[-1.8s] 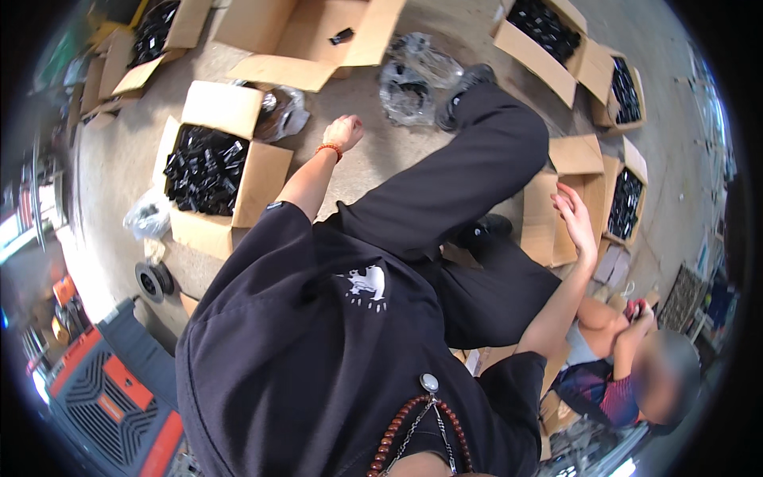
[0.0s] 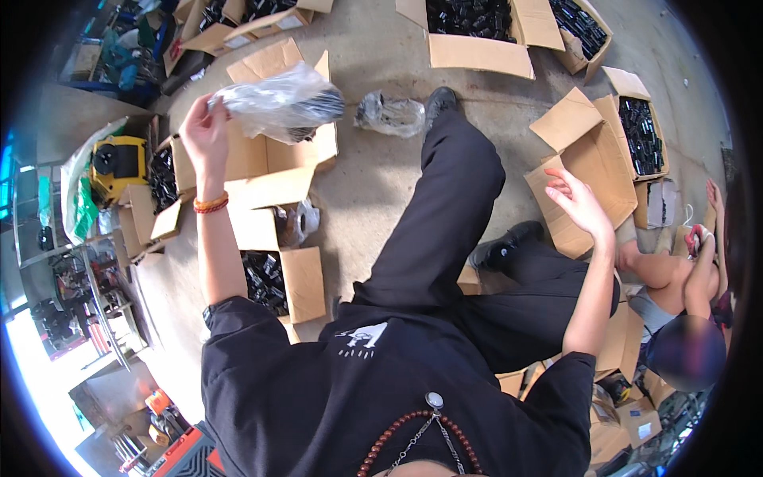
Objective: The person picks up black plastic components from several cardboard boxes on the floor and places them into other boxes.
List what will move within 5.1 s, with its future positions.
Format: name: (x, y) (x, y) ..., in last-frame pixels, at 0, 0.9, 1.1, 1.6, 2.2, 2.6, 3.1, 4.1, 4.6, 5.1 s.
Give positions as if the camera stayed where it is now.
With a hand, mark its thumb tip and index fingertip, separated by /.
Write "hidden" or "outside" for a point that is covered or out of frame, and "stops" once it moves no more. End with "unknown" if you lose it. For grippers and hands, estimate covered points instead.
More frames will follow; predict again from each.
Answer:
clear plastic bag: (284, 105) (277, 146) stops
clear plastic bag: (390, 114) (390, 114) (390, 114) (394, 116) (382, 116) (378, 102) (285, 53) (290, 112) stops
left hand: (225, 97)/(227, 94) (260, 109)/(255, 110) (377, 87)/(370, 79) (398, 115)/(396, 112) (409, 130)/(406, 127) (378, 88)/(371, 89) (219, 31)/(227, 41) (201, 59)/(201, 60) unknown
right hand: (551, 189)/(550, 173) (553, 200)/(553, 186) (553, 201)/(553, 186) (554, 203)/(556, 190) (546, 198)/(547, 182) (543, 189)/(543, 169) (552, 195)/(550, 174) (591, 240)/(589, 226) (590, 254)/(587, 243) (586, 338)/(576, 333)

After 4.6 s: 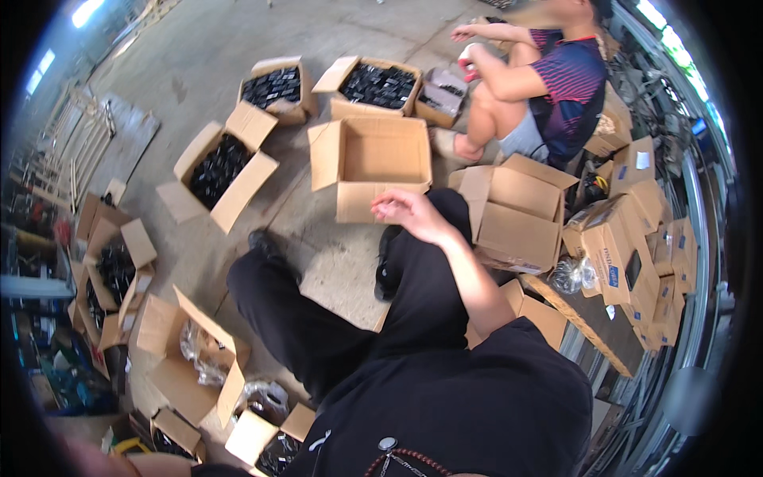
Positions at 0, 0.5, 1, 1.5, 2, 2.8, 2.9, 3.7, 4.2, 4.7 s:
cardboard box of stacked black parts: (515, 215) (515, 215) (515, 215) (515, 215) (515, 215) (510, 215) (508, 215) (510, 229) (510, 221) (510, 221)
right hand: (382, 209)/(376, 206) (458, 239)/(450, 247) (476, 356)/(476, 361) (476, 366)/(476, 371) (473, 377)/(472, 381) (513, 217)/(519, 215) (510, 231)/(516, 228) (500, 259)/(505, 258) (487, 250)/(500, 252) (492, 251)/(496, 244)

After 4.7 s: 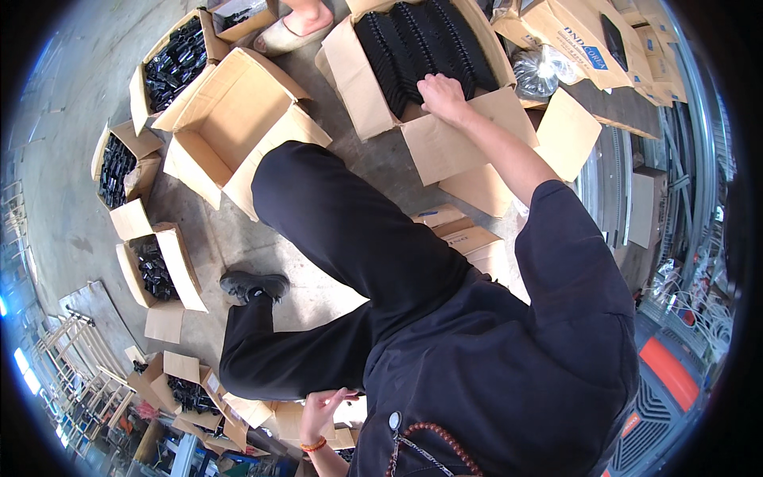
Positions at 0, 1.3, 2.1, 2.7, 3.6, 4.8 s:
black plastic bracket: hidden hidden (371, 54) (135, 210) (153, 200) (151, 201)
black plastic bracket: hidden hidden (399, 44) (151, 188) (174, 179) (177, 167)
left hand: (345, 391)/(351, 392) (345, 387)/(353, 389) (302, 412)/(300, 392) (132, 235)/(141, 195) (161, 210)/(165, 181) (182, 203)/(167, 186)
right hand: (427, 104)/(427, 93) (407, 92)/(409, 94) (394, 51)/(394, 42) (148, 193)/(135, 180) (180, 187)/(154, 172) (185, 174)/(148, 157)

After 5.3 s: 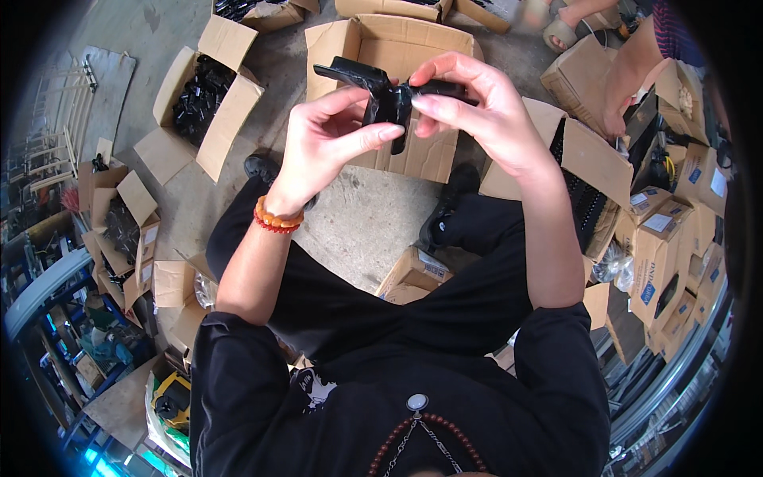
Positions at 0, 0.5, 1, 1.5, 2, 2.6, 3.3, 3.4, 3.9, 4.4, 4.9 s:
black plastic bracket: (361, 83) (333, 73) (339, 64) (330, 65) (369, 81) (622, 130) hidden hidden hidden hidden hidden
black plastic bracket: (427, 95) (407, 94) (408, 92) (370, 82) (416, 101) (644, 155) hidden hidden hidden hidden hidden
left hand: (391, 140)/(388, 92) (346, 100)/(360, 91) (350, 93)/(363, 76) (314, 83)/(333, 63) (374, 137)/(366, 116) (356, 138)/(358, 131) (360, 155)/(363, 147) (360, 155)/(364, 145) (362, 173)/(369, 150) (352, 172)/(356, 150) (353, 174)/(355, 153)
right hand: (425, 104)/(416, 80) (384, 99)/(394, 90) (387, 95)/(409, 78) (347, 132)/(342, 98) (362, 100)/(357, 101) (611, 133)/(606, 137) (534, 204)/(541, 192) (543, 198)/(550, 189) (430, 166)/(433, 142) (427, 189)/(429, 173) (429, 191)/(429, 171)

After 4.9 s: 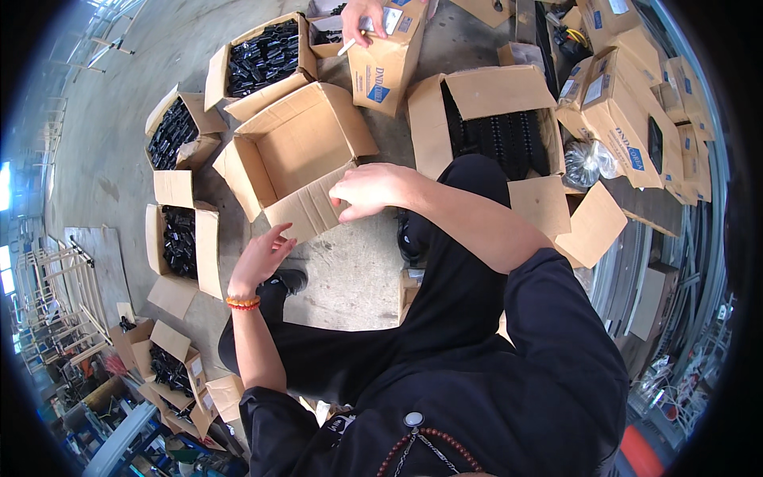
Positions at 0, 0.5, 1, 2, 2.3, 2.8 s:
left hand: (294, 242)/(290, 226) (292, 242)/(289, 226) (294, 242)/(291, 227) (295, 244)/(290, 231) (307, 250)/(301, 237) (309, 251)/(301, 239)
right hand: (348, 221)/(345, 206) (348, 221)/(345, 205) (349, 221)/(346, 204) (333, 210)/(334, 197) (346, 199)/(344, 183) (355, 191)/(351, 174)

